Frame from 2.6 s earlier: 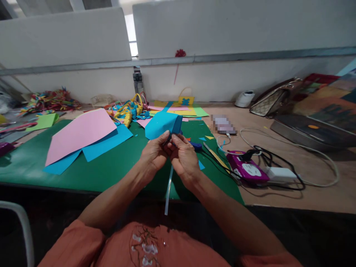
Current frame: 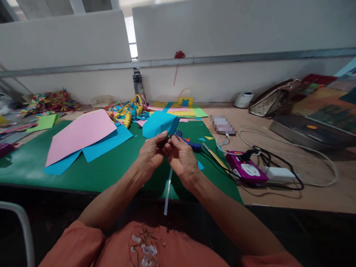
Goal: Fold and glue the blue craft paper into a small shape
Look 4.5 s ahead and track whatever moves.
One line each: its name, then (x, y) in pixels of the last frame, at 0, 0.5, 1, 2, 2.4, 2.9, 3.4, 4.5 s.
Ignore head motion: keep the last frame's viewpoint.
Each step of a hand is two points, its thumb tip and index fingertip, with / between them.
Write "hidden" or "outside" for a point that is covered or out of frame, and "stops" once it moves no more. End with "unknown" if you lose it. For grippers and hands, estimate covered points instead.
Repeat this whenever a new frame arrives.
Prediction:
folded blue craft paper: (161, 124) (163, 125) (163, 125) (163, 124) (162, 123) (152, 129) (152, 135) (166, 159)
left hand: (168, 132)/(166, 135) (168, 133)/(166, 136) (169, 133)/(168, 136) (169, 133)/(167, 136) (167, 134)/(165, 137) (154, 138)/(149, 135) (154, 142)/(144, 139) (154, 157)/(151, 163)
right hand: (168, 133)/(172, 138) (168, 134)/(172, 139) (169, 135)/(173, 139) (169, 136)/(172, 138) (167, 135)/(170, 140) (172, 137)/(173, 144) (170, 140)/(162, 140) (183, 138)/(175, 139)

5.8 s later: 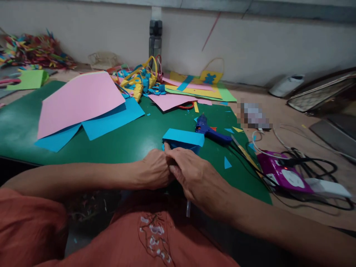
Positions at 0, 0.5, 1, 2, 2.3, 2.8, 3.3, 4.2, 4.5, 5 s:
folded blue craft paper: (182, 143) (182, 140) (183, 138) (185, 141) (184, 141) (185, 140) (184, 141) (186, 137) (189, 133) (190, 133)
left hand: (173, 169)/(173, 171) (180, 182)/(184, 182) unknown
right hand: (174, 168)/(162, 158) (155, 163)/(159, 145) (150, 152)/(157, 137) (152, 141)/(160, 132) (153, 142)/(161, 132) (156, 149)/(162, 133) (163, 155)/(163, 140) (182, 146)/(173, 135) (170, 160)/(174, 140) (182, 146)/(176, 140)

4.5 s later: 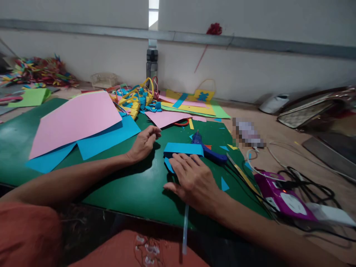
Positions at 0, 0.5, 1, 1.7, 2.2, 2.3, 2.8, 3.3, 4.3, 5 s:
folded blue craft paper: (182, 153) (184, 152) (188, 151) (184, 160) (183, 162) (183, 163) (183, 163) (183, 160) (185, 165) (180, 158)
left hand: (155, 134)/(160, 132) (158, 140)/(164, 138) (165, 146)/(171, 133) (174, 167)/(186, 152) (175, 167)/(186, 152) (175, 168)/(187, 153) (176, 170)/(189, 153) (172, 167)/(188, 152) (178, 167)/(184, 156) (173, 150)/(176, 143)
right hand: (164, 182)/(168, 160) (176, 166)/(171, 160) (201, 150)/(200, 141) (190, 166)/(185, 163) (184, 172)/(177, 172) (185, 174)/(174, 171) (188, 178)/(176, 176) unknown

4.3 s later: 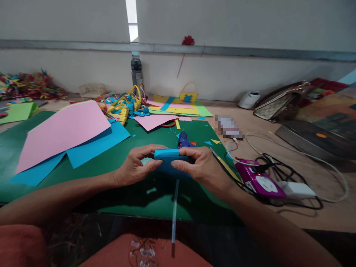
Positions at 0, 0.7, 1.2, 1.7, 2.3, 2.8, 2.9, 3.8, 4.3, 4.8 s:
folded blue craft paper: (170, 160) (165, 154) (156, 145) (158, 183) (156, 148) (159, 149) (159, 150) (172, 143) (158, 147) (154, 153)
left hand: (162, 161)/(167, 152) (157, 147)/(160, 140) (148, 132)/(147, 125) (148, 138)/(149, 136) (147, 143)/(154, 148) (149, 135)/(146, 152) (152, 136)/(144, 155) (170, 164)/(174, 164) (160, 150)/(158, 154) (158, 147)/(151, 150)
right hand: (172, 162)/(169, 161) (172, 157)/(171, 153) (178, 143)/(175, 139) (167, 162)/(162, 151) (181, 140)/(175, 136) (179, 155)/(168, 143) (177, 157)/(164, 148) (187, 152)/(178, 156) (180, 148)/(170, 141) (175, 153)/(173, 141)

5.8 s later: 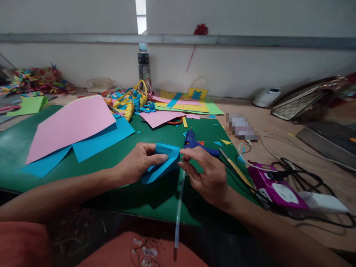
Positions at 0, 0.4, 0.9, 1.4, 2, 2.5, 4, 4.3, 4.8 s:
folded blue craft paper: (162, 162) (163, 165) (161, 168) (162, 168) (165, 167) (168, 166) (164, 146) (166, 147) (168, 149)
left hand: (171, 157)/(171, 156) (172, 162)/(173, 161) (171, 158)/(170, 162) (172, 162)/(172, 160) (171, 164)/(175, 169) (170, 165)/(168, 176) (166, 142)/(156, 155) (166, 143)/(157, 154) (172, 156)/(167, 151)
right hand: (180, 161)/(178, 153) (179, 162)/(177, 157) (182, 161)/(174, 156) (178, 166)/(175, 167) (179, 162)/(177, 162) (181, 160)/(181, 157) (164, 161)/(172, 181) (170, 161)/(177, 179) (176, 163)/(180, 176)

